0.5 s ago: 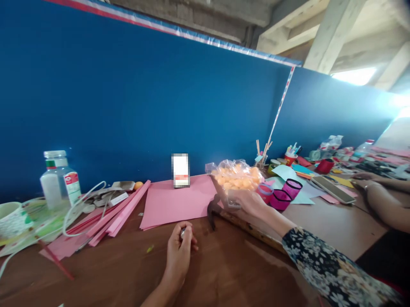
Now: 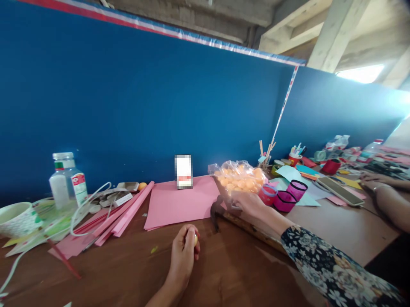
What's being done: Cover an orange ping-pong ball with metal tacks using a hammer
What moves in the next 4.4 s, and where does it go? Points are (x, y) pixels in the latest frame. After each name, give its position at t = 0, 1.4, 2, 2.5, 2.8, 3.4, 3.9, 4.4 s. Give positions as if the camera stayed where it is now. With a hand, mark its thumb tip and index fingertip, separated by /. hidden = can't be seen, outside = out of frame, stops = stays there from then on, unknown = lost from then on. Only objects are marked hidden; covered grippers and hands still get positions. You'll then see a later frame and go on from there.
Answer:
orange ping-pong ball studded with metal tacks: (193, 240) (193, 240) (190, 227) (194, 223) stops
left hand: (195, 228)/(199, 238) (191, 226)/(198, 235) (186, 224)/(185, 212) (193, 226)/(188, 213) stops
right hand: (239, 203)/(239, 207) (235, 198)/(236, 203) (201, 228)/(198, 228) (203, 226)/(202, 227) (201, 227)/(201, 229) stops

